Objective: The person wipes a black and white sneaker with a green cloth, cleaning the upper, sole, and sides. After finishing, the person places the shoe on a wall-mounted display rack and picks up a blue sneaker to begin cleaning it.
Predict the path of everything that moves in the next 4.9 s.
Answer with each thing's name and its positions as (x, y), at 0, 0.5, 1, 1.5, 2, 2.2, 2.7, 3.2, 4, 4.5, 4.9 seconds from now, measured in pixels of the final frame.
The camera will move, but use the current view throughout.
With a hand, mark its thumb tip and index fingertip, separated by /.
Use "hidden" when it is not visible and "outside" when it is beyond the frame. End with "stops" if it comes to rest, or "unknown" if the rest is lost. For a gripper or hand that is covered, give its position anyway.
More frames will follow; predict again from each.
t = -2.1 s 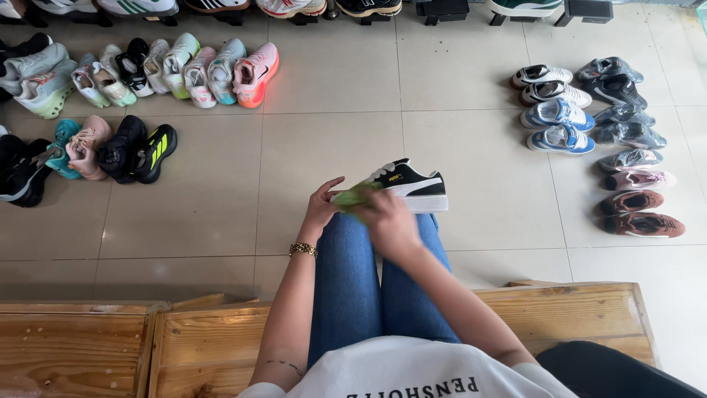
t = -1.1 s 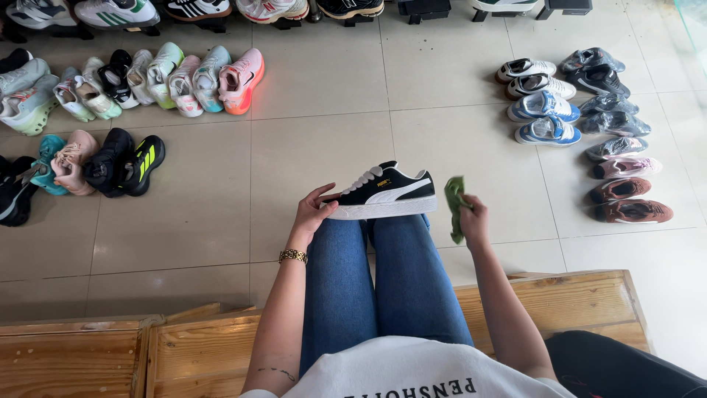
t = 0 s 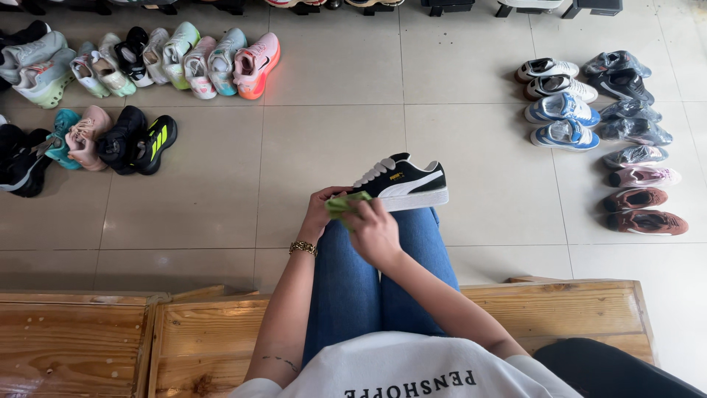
black and white sneaker: (398, 186) (390, 189) (390, 179) (427, 160) (424, 170) (418, 181) (402, 166) (383, 169) (367, 186) (366, 191) (383, 187)
green cloth: (347, 205) (416, 195) (448, 175) (469, 104) (452, 130) (446, 129) (417, 217) (402, 174) (427, 176) (363, 166) (366, 189)
left hand: (353, 190)/(358, 187) (353, 192)/(354, 189) (343, 191)/(347, 183) (411, 198)/(417, 177) (394, 153)/(372, 122) (430, 115)/(448, 108) (404, 122)/(408, 113) (386, 133)/(381, 117) (331, 183)/(307, 164) (350, 197)/(331, 176) (350, 198)/(330, 173)
right hand: (353, 229)/(342, 222) (424, 210)/(415, 213) (443, 170)/(443, 166) (448, 137)/(468, 112) (440, 149)/(448, 138) (435, 148)/(437, 141) (423, 235)/(414, 233) (409, 196)/(396, 186) (435, 180)/(428, 165) (380, 192)/(361, 182) (372, 211)/(364, 208)

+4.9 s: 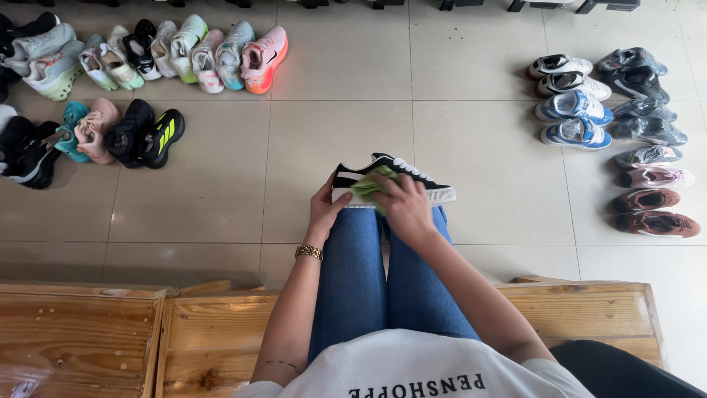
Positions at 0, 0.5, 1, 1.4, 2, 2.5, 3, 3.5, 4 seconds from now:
black and white sneaker: (392, 182) (381, 190) (384, 201) (384, 211) (385, 191) (391, 197) (394, 190) (395, 178) (413, 186)
green cloth: (376, 185) (390, 170) (433, 199) (415, 177) (419, 199) (459, 183) (462, 189) (429, 165) (445, 217)
left hand: (359, 193)/(339, 167) (364, 200)/(350, 175) (363, 226)/(351, 186) (376, 235)/(357, 186) (355, 173)/(349, 178) (353, 180)/(346, 179) (358, 172)/(346, 181) (390, 189)/(385, 185) (387, 235)/(366, 175)
right hand: (381, 207)/(373, 204) (400, 188)/(385, 183) (434, 214)/(428, 214) (433, 216)/(414, 194) (431, 220)/(414, 211) (467, 200)/(457, 191) (466, 203)/(464, 182) (380, 235)/(424, 173) (474, 182)/(447, 177)

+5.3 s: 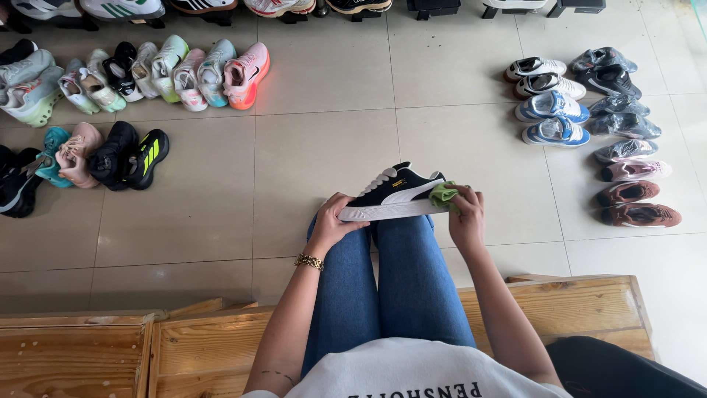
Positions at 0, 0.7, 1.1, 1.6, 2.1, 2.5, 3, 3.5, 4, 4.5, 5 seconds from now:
black and white sneaker: (394, 196) (401, 197) (396, 198) (397, 198) (397, 200) (396, 202) (405, 197) (397, 201) (397, 203) (397, 197) (408, 167)
green cloth: (444, 196) (379, 191) (442, 174) (459, 198) (467, 215) (457, 187) (369, 206) (463, 174) (459, 189) (452, 228) (463, 199)
left hand: (374, 230)/(363, 204) (373, 231)/(362, 204) (374, 233)/(363, 206) (375, 223)/(363, 204) (374, 227)/(362, 204) (374, 228)/(363, 206) (372, 225)/(362, 206) (375, 226)/(362, 206) (376, 232)/(364, 205) (376, 218)/(348, 202) (382, 178)/(362, 162)
right hand: (452, 206)/(441, 203) (386, 209)/(383, 213) (448, 187)/(433, 173) (462, 204)/(457, 198) (474, 231)/(468, 221) (461, 204)/(453, 186) (379, 226)/(370, 227) (466, 198)/(460, 182) (459, 201)/(456, 179) (444, 200)/(443, 193) (464, 176)/(466, 175)

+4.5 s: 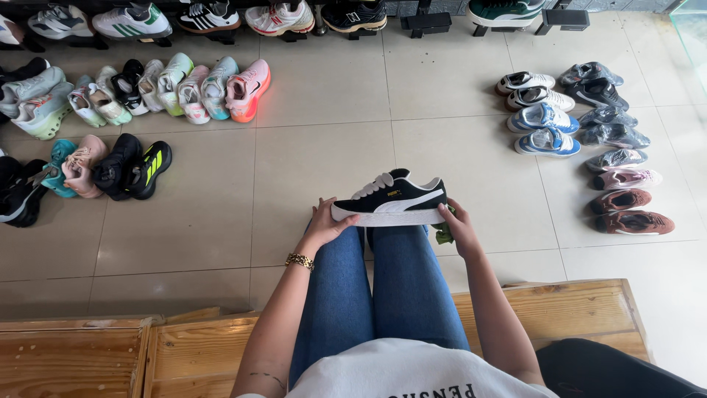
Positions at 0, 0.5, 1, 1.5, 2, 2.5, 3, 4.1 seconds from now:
black and white sneaker: (390, 201) (398, 174) (409, 139) (451, 101) (521, 104) (557, 56) (557, 21) outside
green cloth: (444, 231) (453, 202) (451, 148) (530, 90) (661, 89) outside outside outside
left hand: (369, 221)/(344, 207) (375, 181)/(356, 167) (384, 108)/(364, 110) (456, 11)/(413, 16) outside/(521, 4) outside outside outside
right hand: (435, 204)/(435, 197) (454, 179)/(456, 179) (456, 112)/(456, 124) (548, 35)/(539, 54) (686, 31)/(662, 54) outside outside outside

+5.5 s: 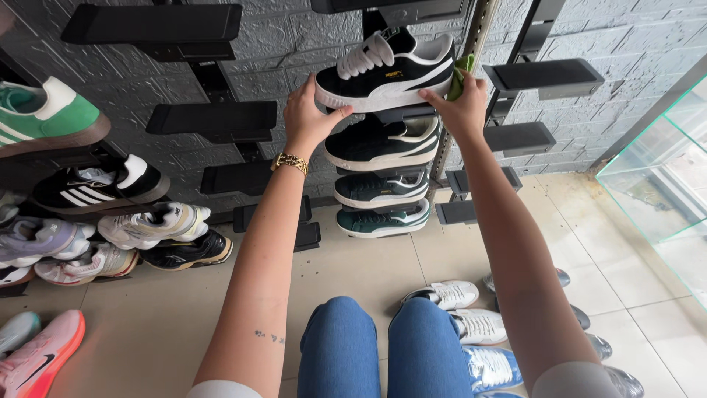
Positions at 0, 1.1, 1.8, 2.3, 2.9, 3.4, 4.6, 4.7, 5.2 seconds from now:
black and white sneaker: (384, 73) (392, 73) (394, 93) stops
green cloth: (461, 77) (453, 113) outside outside outside outside outside outside outside
left hand: (364, 106)/(316, 64) (365, 108)/(343, 81) (429, 310)/(431, 309) (519, 385)/(517, 379) (494, 359)/(490, 356) outside/(483, 396) outside/(495, 394) outside/(495, 395) outside/(509, 388)
right hand: (410, 87)/(459, 62) (439, 119)/(456, 79) (473, 397)/outside outside outside outside outside outside outside

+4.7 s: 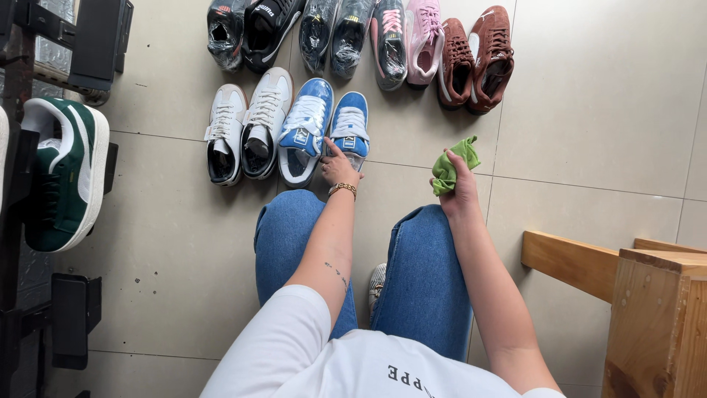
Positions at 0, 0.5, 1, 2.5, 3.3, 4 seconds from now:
green cloth: (453, 166) (446, 165) (454, 160) (456, 167) (629, 357) hidden
blue sneaker with white stripe: (349, 130) (350, 118) (365, 107) (400, 137) (419, 298) outside
left hand: (367, 181)/(319, 136) (373, 148)/(311, 123) (349, 112)/(321, 94) (360, 106)/(355, 115) (257, 394)/(277, 345) unknown
right hand: (447, 150)/(446, 151) (437, 151)/(440, 151) (448, 145)/(451, 147) (478, 138)/(451, 136) outside/(562, 257) unknown

